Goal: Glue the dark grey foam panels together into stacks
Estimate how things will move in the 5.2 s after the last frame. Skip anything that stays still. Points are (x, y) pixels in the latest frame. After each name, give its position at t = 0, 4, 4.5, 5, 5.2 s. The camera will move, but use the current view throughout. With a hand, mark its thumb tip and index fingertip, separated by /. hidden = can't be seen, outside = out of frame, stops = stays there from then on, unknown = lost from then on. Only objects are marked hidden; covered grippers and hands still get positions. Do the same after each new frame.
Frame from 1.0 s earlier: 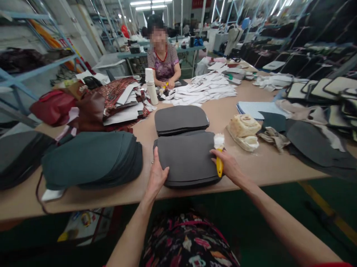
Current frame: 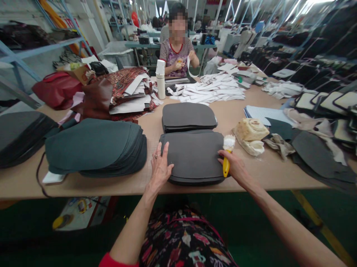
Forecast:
yellow-handled glue brush: (227, 156) (320, 34) (281, 69) (236, 138) (247, 149)
dark grey foam panel: (193, 154) (209, 131) (209, 131) (196, 139) (196, 152)
right hand: (219, 158)/(218, 153) (317, 24)/(305, 36) (278, 62)/(270, 70) (225, 135)/(226, 133) (233, 145)/(235, 145)

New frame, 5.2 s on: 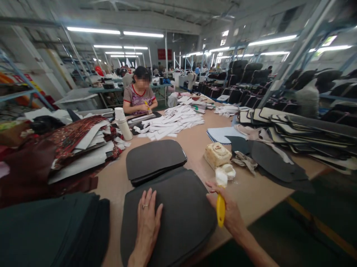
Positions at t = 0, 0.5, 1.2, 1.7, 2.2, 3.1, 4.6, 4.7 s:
yellow-handled glue brush: (221, 197) (183, 220) (193, 204) (212, 198) (200, 187) (190, 189) (153, 198) (150, 197)
dark grey foam panel: (170, 219) (173, 214) (182, 202) (177, 200) (178, 213) (172, 221) (160, 215) (155, 211)
left hand: (159, 204)/(156, 192) (166, 203)/(168, 189) (166, 204)/(167, 189) (166, 205)/(168, 189) (183, 207)/(178, 191) (124, 226)/(125, 211) (127, 199)/(127, 188) (125, 210)/(122, 197)
right hand: (207, 196)/(209, 193) (172, 226)/(172, 219) (186, 212)/(188, 210) (208, 194)/(204, 195) (193, 189)/(191, 185) (183, 196)/(181, 188) (148, 204)/(144, 199) (145, 203)/(141, 199)

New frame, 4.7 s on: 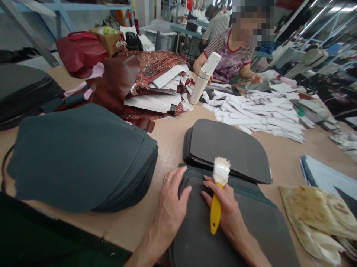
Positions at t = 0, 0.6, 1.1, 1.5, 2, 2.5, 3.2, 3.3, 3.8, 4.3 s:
yellow-handled glue brush: (218, 194) (221, 188) (212, 182) (211, 183) (211, 184) (211, 180) (206, 191) (209, 194) (263, 238) (257, 222)
dark grey foam panel: (231, 230) (205, 203) (199, 194) (199, 194) (202, 197) (208, 205) (236, 254) (246, 266) outside outside
left hand: (184, 183)/(185, 167) (183, 199)/(179, 176) (183, 200)/(177, 177) (182, 201)/(176, 176) (182, 202)/(174, 174) (182, 202)/(175, 175) (192, 209)/(199, 189) (196, 211)/(203, 191) (197, 209)/(206, 192) (211, 222)/(216, 203)
right hand: (205, 194)/(203, 185) (206, 186)/(208, 180) (199, 179)/(201, 173) (198, 179)/(200, 176) (197, 181)/(198, 177) (198, 184)/(198, 173) (194, 201)/(192, 182) (197, 201)/(195, 184) (244, 234)/(242, 221) (242, 225)/(239, 207)

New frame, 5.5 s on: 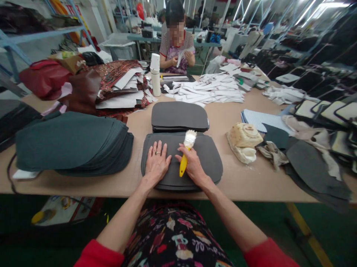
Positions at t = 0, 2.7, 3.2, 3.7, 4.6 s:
yellow-handled glue brush: (186, 152) hidden (175, 148) (116, 134) (224, 147)
dark grey foam panel: (183, 159) (158, 154) (158, 154) (158, 154) hidden
dark green fabric panel: (67, 140) (38, 144) (35, 141) (42, 146) (180, 155)
left hand: (170, 156)/(166, 145) (81, 165)/(80, 158) (64, 157)/(70, 156) (88, 159)/(92, 154) (151, 175)/(160, 175)

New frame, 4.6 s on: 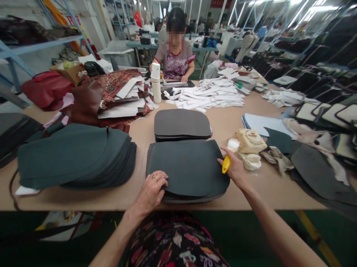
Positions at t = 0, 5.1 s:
left hand: (157, 190)/(167, 189) (191, 141)/(194, 136)

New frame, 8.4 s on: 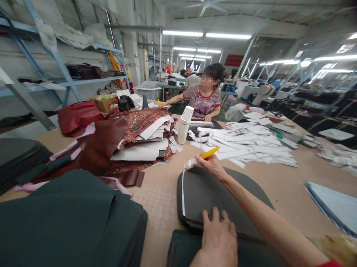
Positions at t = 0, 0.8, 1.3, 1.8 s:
yellow-handled glue brush: (202, 157) (227, 153) (272, 167) (286, 176)
left hand: (237, 242)/(233, 225) (240, 238)/(236, 223) (235, 244)/(235, 221) (229, 231)/(238, 223)
right hand: (195, 156)/(198, 160) (221, 157)/(218, 154) (265, 168)/(259, 165) (278, 172)/(273, 171)

